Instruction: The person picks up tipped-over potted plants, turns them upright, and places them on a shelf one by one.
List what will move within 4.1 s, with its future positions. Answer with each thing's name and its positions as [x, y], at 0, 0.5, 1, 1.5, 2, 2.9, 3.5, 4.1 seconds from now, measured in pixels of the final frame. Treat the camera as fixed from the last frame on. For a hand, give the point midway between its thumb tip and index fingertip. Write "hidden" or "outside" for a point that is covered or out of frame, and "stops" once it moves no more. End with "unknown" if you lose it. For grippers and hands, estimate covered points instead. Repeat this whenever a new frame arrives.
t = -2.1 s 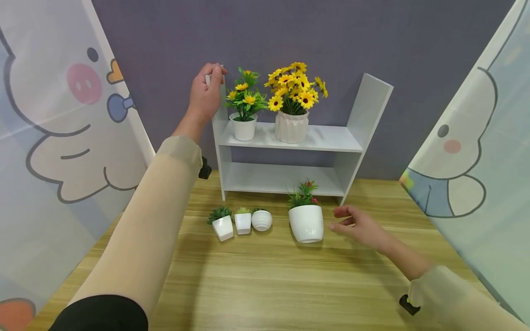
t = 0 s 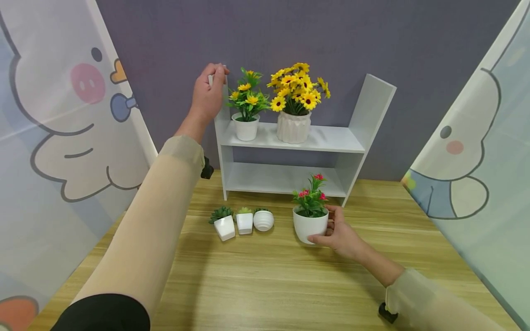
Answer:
red flowers in white pot: [311, 216] [312, 215] [312, 215] [312, 215] [312, 217] [318, 196] [335, 158] [348, 133]
right hand: [319, 225] [320, 224] [318, 225] [316, 226] [318, 224] [324, 202] [337, 167] [350, 142]

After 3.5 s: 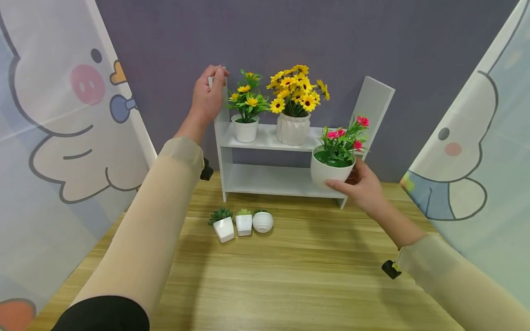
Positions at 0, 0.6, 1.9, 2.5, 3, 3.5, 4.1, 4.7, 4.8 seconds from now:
red flowers in white pot: [335, 159] [348, 134] [341, 122] [340, 119] stops
right hand: [337, 169] [349, 144] [345, 129] [344, 127] [344, 127] [350, 135] [342, 165] [317, 201] [314, 205]

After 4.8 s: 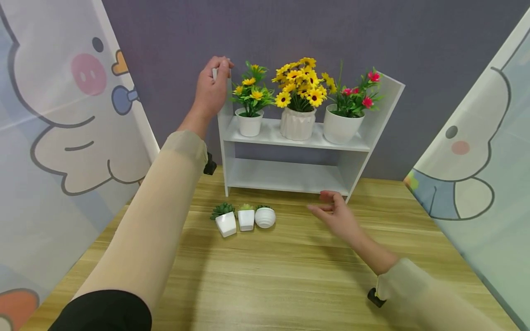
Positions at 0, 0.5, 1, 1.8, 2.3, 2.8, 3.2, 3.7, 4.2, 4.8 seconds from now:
right hand: [317, 201] [298, 215] [277, 221] [266, 217] [266, 218] [270, 220] stops

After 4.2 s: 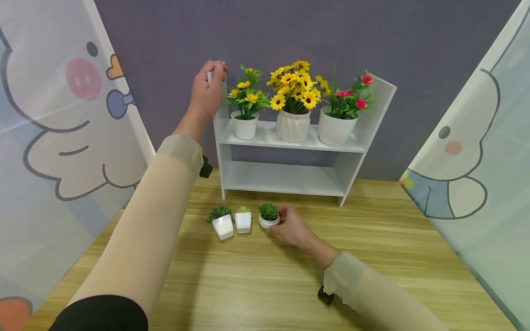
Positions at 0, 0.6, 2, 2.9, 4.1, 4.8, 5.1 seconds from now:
dark green succulent in round ribbed pot: [269, 216] [268, 216] [310, 188] [329, 182] stops
right hand: [271, 224] [267, 224] [311, 191] [332, 186] [337, 184] [339, 195] [325, 206]

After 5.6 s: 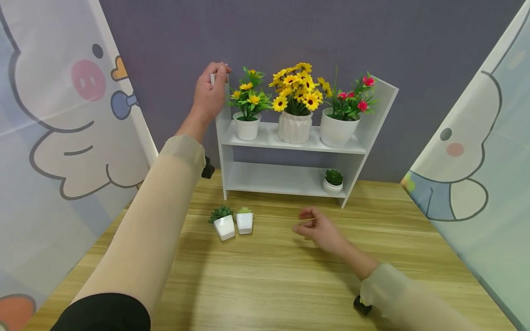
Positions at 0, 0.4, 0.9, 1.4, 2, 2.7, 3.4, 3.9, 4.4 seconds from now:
light green succulent in square pot: [244, 221] [244, 221] [244, 221] [244, 221] [244, 220] [250, 219] [251, 217] [253, 218] [255, 219]
right hand: [297, 223] [279, 228] [260, 229] [248, 225] [245, 225] [252, 222] [248, 221] [251, 224] [256, 225]

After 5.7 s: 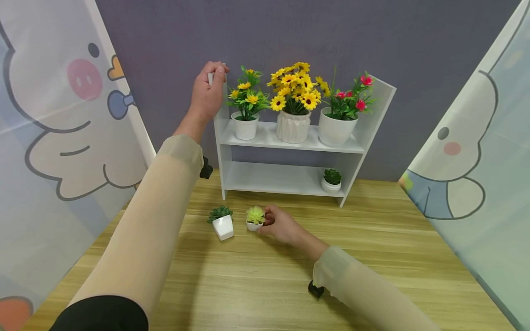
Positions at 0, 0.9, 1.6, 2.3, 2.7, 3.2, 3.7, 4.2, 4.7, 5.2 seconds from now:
light green succulent in square pot: [255, 218] [266, 207] [284, 186] [286, 180] stops
right hand: [257, 226] [268, 210] [289, 187] [291, 181] [292, 180] [291, 180] [295, 185] [300, 200] [283, 219] [258, 230]

